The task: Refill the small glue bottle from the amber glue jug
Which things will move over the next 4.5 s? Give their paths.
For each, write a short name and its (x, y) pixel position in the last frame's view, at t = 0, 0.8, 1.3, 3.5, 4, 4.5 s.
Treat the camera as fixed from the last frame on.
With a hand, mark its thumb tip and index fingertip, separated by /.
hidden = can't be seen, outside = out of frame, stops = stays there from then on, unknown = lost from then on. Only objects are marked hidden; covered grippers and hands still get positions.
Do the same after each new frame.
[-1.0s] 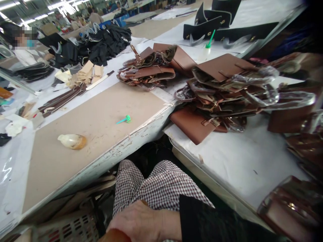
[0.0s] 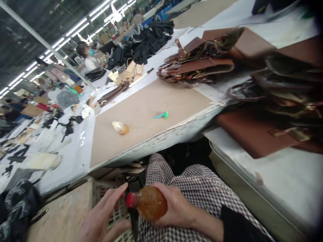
small translucent glue bottle: (120, 128) (120, 128) (120, 128) (120, 128) (120, 128) (114, 131)
large amber glue jug: (151, 203) (150, 219) hidden hidden hidden hidden
red screw cap: (131, 200) (141, 216) (122, 189) (95, 152) stops
left hand: (124, 220)/(128, 187) outside/(133, 219) (106, 211)/(112, 194) (70, 159)/(68, 155) (106, 141)/(99, 131) (109, 137)/(106, 129)
right hand: (154, 227)/(148, 193) (151, 235)/(146, 203) unknown

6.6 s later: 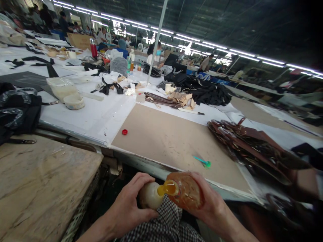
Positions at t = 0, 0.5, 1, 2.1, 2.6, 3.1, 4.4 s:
large amber glue jug: (185, 191) (188, 189) (191, 189) (201, 186) (203, 183) (202, 181) (203, 179)
right hand: (181, 199)/(184, 175) (187, 197)/(191, 173) (191, 195)/(193, 173) (203, 188)/(195, 170) (203, 185)/(195, 166) (204, 182)/(195, 165) (207, 183)/(196, 166)

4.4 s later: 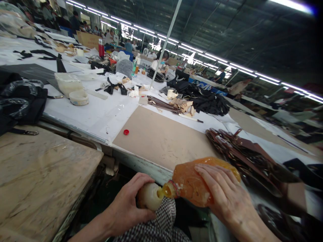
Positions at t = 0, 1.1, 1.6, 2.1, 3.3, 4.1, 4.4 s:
large amber glue jug: (203, 182) (207, 181) (210, 181) (211, 180) (212, 181) stops
left hand: (153, 218)/(157, 185) (152, 219)/(157, 187) (154, 222)/(158, 189) (154, 222)/(158, 189) (154, 224)/(157, 190) stops
right hand: (207, 185)/(197, 169) (209, 185)/(198, 169) (211, 184)/(199, 169) (213, 184)/(199, 169) (213, 186)/(199, 171) stops

